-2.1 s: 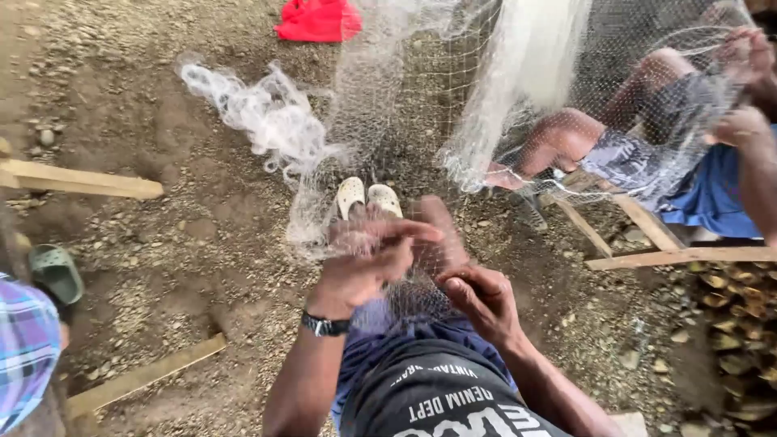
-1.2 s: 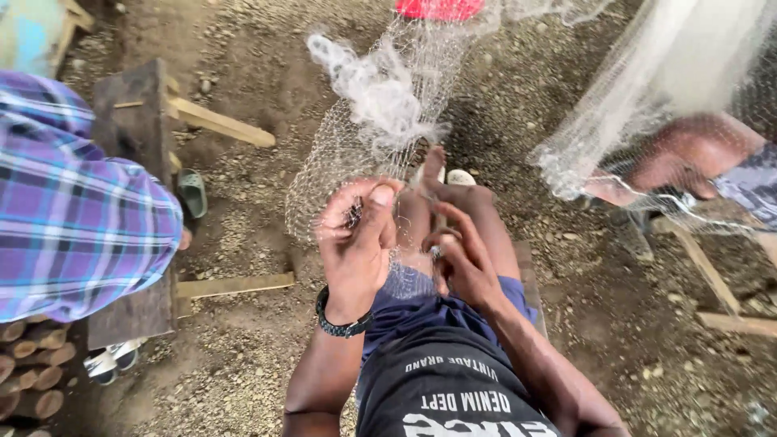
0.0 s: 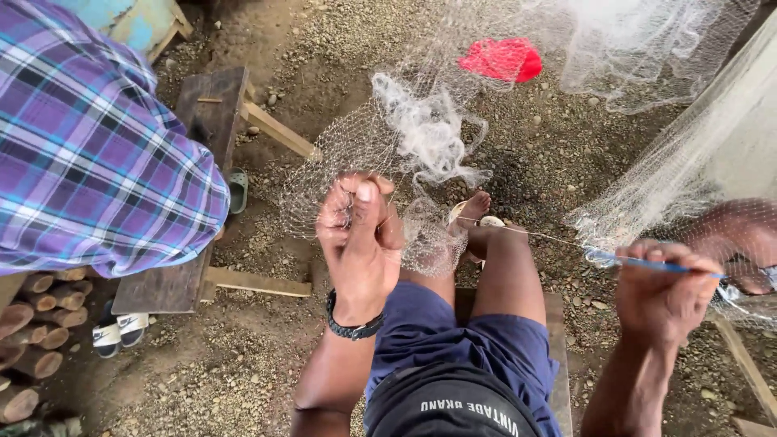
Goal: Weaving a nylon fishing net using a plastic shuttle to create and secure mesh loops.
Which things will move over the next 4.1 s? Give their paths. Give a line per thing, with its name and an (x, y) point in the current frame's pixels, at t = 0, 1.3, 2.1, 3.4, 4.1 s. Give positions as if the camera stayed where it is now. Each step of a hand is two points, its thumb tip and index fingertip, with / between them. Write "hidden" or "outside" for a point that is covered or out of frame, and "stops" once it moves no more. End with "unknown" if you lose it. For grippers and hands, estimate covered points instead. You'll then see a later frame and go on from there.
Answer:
blue plastic netting shuttle: (656, 265) (468, 182) (462, 179) outside (737, 312)
white nylon fishing net: (407, 152) (424, 125) (428, 129) (461, 142) (481, 149)
left hand: (367, 193)/(379, 196) (403, 183)/(419, 191) (411, 190)/(429, 197) (459, 206)/(467, 209) (458, 207)/(482, 201)
right hand: (700, 274)/(687, 264) (475, 174)/(475, 170) (475, 173)/(476, 170) outside (721, 332)/(697, 300)

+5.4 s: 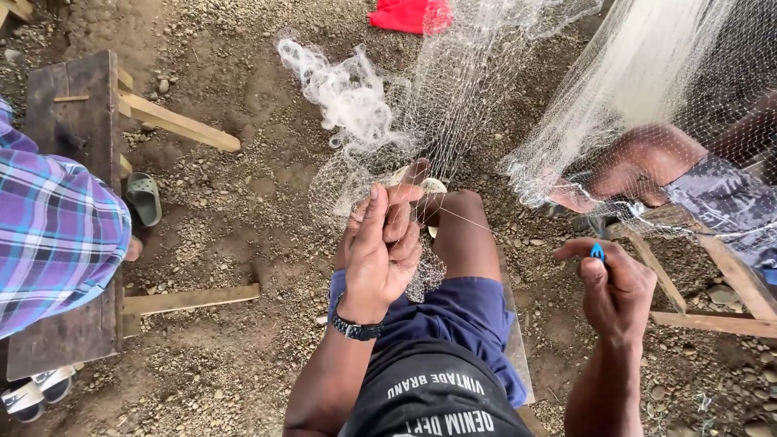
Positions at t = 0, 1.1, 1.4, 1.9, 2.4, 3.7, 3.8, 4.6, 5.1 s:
blue plastic netting shuttle: (597, 251) (587, 254) (586, 256) (538, 276) (438, 262) (516, 302) (499, 331) (483, 359) (411, 433)
white nylon fishing net: (401, 127) (404, 129) (406, 128) (363, 119) (357, 114) (362, 127) (371, 128) (385, 143) (382, 133)
left hand: (377, 190)/(417, 190) (383, 197)/(422, 209) (397, 220)/(430, 210) (358, 226)/(353, 198) (351, 185)/(377, 219) (369, 208)/(374, 200) (381, 211)/(387, 206) (406, 244)/(408, 233) (415, 257)/(418, 236)
right hand: (590, 270)/(565, 251) (583, 269)/(556, 253) (582, 269)/(554, 255) (529, 292)/(505, 279) (456, 257)/(410, 252) (487, 283)/(480, 270) (468, 306)/(462, 293) (455, 328)/(447, 317) outside/(375, 360)

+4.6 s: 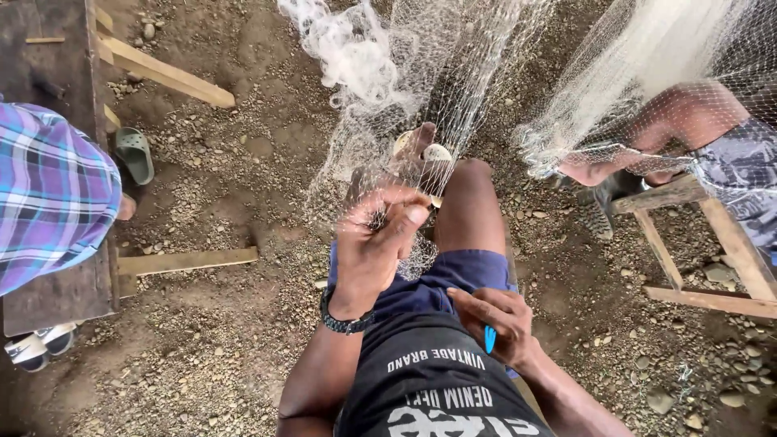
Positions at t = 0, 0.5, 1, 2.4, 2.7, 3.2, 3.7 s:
blue plastic netting shuttle: (489, 337) (423, 423) (520, 175) (428, 241) (610, 343) (559, 289) (516, 337)
white nylon fishing net: (401, 103) (398, 91) (406, 90) (422, 92) (418, 89) (408, 88) (400, 96)
left hand: (418, 218)/(421, 207) (428, 233)/(433, 210) (424, 216)/(424, 197) (448, 212)/(428, 221) (444, 202)/(439, 187) (427, 207)/(424, 188) (414, 197)/(413, 185)
right hand: (461, 305)/(455, 293) outside/(385, 343) (531, 173)/(541, 142) (435, 246)/(427, 209) (631, 346)/(613, 372) (547, 279)/(543, 258) (511, 310)/(488, 297)

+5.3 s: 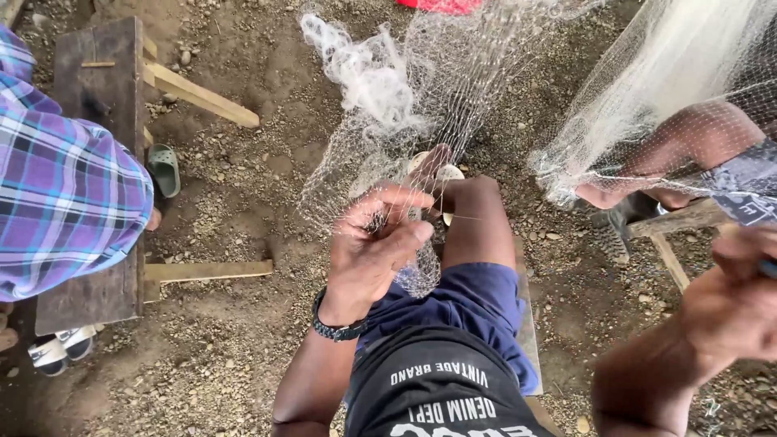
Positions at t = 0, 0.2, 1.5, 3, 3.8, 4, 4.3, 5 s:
blue plastic netting shuttle: (767, 266) (603, 256) (613, 203) (658, 69) (587, 395) (422, 402) (451, 195) (416, 217)
white nylon fishing net: (407, 115) (404, 116) (405, 102) (388, 102) (400, 102) (414, 96) (381, 102) (400, 102)
left hand: (426, 238)/(420, 207) (423, 234)/(415, 212) (429, 207)/(427, 188) (392, 202)/(395, 183) (420, 234)/(416, 214) (436, 255)/(428, 218) (391, 201)/(396, 190) (400, 213)/(397, 185)
right hand: (774, 262)/(718, 245) (607, 250)/(585, 239) (626, 218)/(591, 193) (596, 41)/(587, 41) (551, 397)/(482, 378) (443, 426)/(375, 353) (458, 203)/(449, 185) (417, 211)/(435, 194)

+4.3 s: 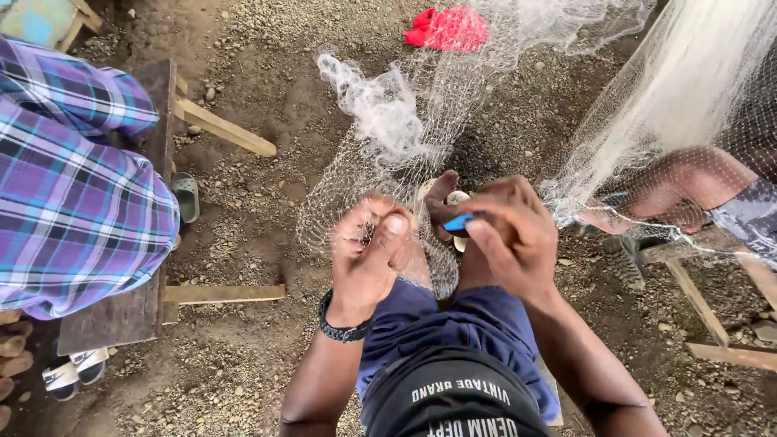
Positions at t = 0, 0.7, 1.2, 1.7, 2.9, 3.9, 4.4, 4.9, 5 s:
blue plastic netting shuttle: (459, 222) (427, 242) (550, 272) (553, 391) (542, 335) (532, 338) (524, 339) (520, 327) (517, 324)
white nylon fishing net: (395, 140) (412, 139) (412, 141) (425, 141) (445, 138) (443, 141) (441, 139) stops
left hand: (404, 228)/(408, 218) (411, 239)/(409, 213) (428, 251)/(426, 225) (430, 260)/(435, 238) (439, 204)/(470, 191) (417, 211)/(456, 210) (413, 212)/(452, 210) (407, 205)/(446, 197) (407, 206)/(445, 199)
right hand: (466, 230)/(457, 214) (427, 237)/(444, 222) (534, 266)/(532, 236) (522, 367)/(505, 328) (518, 321)/(507, 302) (525, 335)/(497, 299) (526, 345)/(492, 300) (507, 316)/(489, 287) (504, 314)/(486, 285)

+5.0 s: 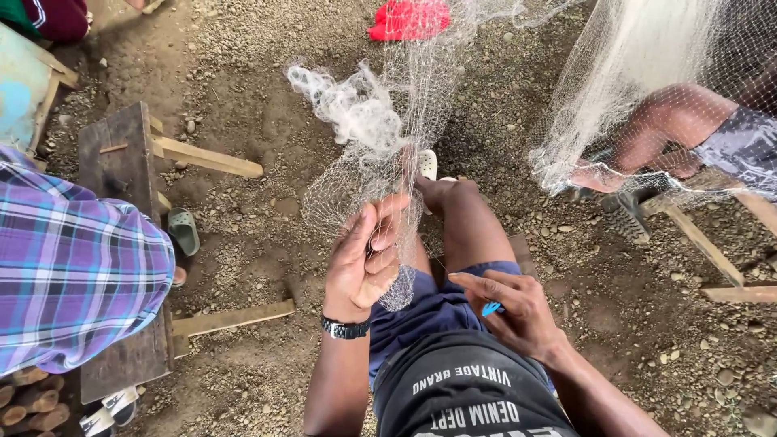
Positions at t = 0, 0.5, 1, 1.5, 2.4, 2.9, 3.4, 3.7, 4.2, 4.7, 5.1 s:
blue plastic netting shuttle: (492, 308) (458, 258) (404, 268) (402, 265) (327, 189) (348, 189) (629, 249) (657, 249) (403, 353) (416, 225) (416, 240)
white nylon fishing net: (382, 136) (370, 135) (365, 129) (324, 151) (306, 142) (326, 139) (317, 157) (329, 157) (365, 142) (365, 149) (371, 150)
left hand: (366, 211)/(404, 197) (338, 208)/(383, 187) (332, 179)/(344, 164) (285, 192)/(292, 174) (295, 212)/(311, 211) (337, 211)/(342, 208) (347, 230)/(339, 224) (375, 243)/(375, 227) (405, 248)/(397, 222) (394, 235)/(400, 229) (409, 235)/(411, 222)
right hand: (478, 301)/(457, 275) (431, 285)/(418, 228) (400, 256)/(390, 248) (387, 263)/(367, 234) (346, 193)/(335, 184) (393, 201)/(370, 148) (732, 276)/(694, 231) outside/(715, 259) (431, 363)/(387, 314) (435, 219)/(421, 209) (428, 235)/(410, 223)

